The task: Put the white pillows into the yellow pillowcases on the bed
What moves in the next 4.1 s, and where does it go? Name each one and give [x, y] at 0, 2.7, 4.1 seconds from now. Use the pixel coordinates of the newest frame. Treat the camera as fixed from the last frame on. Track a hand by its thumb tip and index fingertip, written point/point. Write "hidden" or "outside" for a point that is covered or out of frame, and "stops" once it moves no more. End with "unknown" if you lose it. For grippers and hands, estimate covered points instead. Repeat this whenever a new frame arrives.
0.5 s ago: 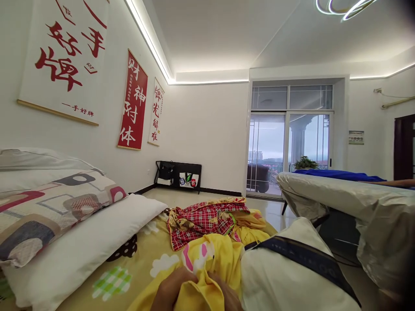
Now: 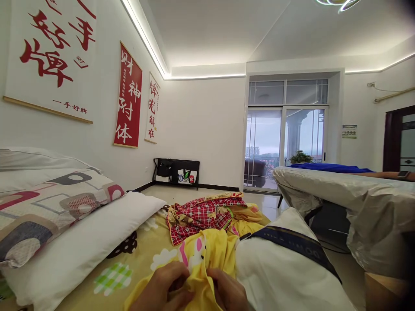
yellow pillowcase: [202, 263] [196, 265] [164, 295]
left hand: [196, 294]/[186, 293] [180, 286]/[181, 275] [168, 259]/[168, 264]

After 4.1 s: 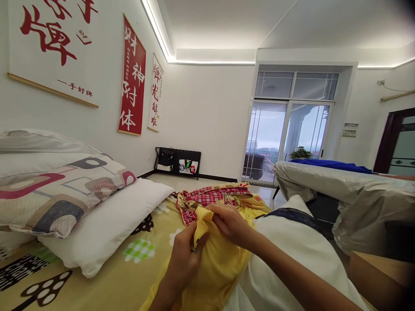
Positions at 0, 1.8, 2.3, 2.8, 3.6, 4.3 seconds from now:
yellow pillowcase: [207, 259] [184, 246] [174, 249] [179, 253] [185, 266] [185, 287]
white pillow with dark band: [292, 259] [292, 259] [292, 259] [274, 286] [252, 249] [269, 267]
left hand: [208, 233]/[205, 237] [132, 208]/[121, 211] unknown
right hand: [211, 213]/[208, 220] [254, 217]/[255, 216] [284, 215]/[291, 215] [271, 217]/[267, 211] [263, 249]/[248, 241] outside

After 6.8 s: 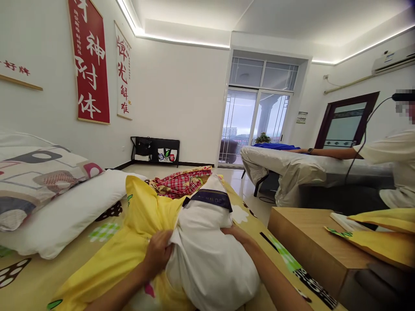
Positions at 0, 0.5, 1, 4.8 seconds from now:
yellow pillowcase: [139, 233] [165, 142] [194, 212] [186, 223]
white pillow with dark band: [207, 251] [200, 180] [197, 267] [229, 208]
right hand: [217, 228]/[213, 224] [214, 167]/[213, 164] [206, 286]/[196, 262] [240, 219]/[237, 219]

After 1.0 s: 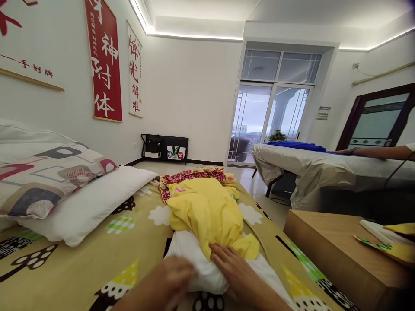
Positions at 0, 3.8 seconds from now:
yellow pillowcase: [206, 212] [199, 222]
white pillow with dark band: [211, 268] [244, 209]
right hand: [220, 288]/[209, 262] [257, 222]/[254, 221]

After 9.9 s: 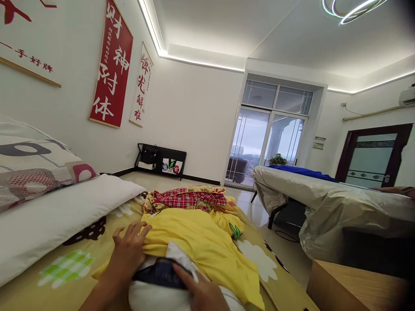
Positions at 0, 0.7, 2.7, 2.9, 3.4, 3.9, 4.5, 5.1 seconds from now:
yellow pillowcase: [195, 240] [188, 230] [196, 235] [195, 238] [191, 242] [191, 239] [191, 244] [191, 249]
white pillow with dark band: hidden [178, 272] hidden [178, 292] [175, 305] [179, 291] [225, 302] outside
left hand: [133, 246]/[151, 229] [147, 248]/[161, 226] [170, 257]/[175, 248] [171, 255]/[175, 252] [160, 266]/[168, 274] [149, 256]/[160, 251] [179, 281]/[179, 300] [184, 283]/[196, 264]

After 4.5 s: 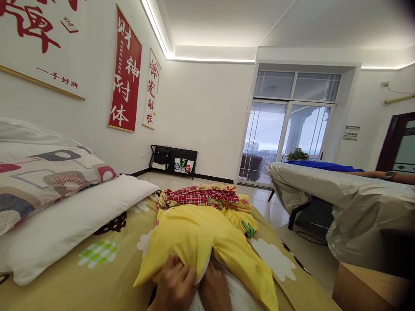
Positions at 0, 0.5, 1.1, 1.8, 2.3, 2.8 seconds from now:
yellow pillowcase: [201, 238] [200, 241] [196, 236] [195, 236] [188, 235] [190, 241]
white pillow with dark band: [237, 295] [233, 305] [181, 294] hidden hidden [176, 298]
left hand: [190, 270]/[191, 286] [194, 271]/[205, 255] [175, 243]/[169, 251] [168, 264]/[178, 243] [154, 216]/[153, 221] [156, 233]/[159, 229]
right hand: [204, 271]/[194, 262] [183, 285]/[179, 276] [191, 285]/[198, 263] unknown

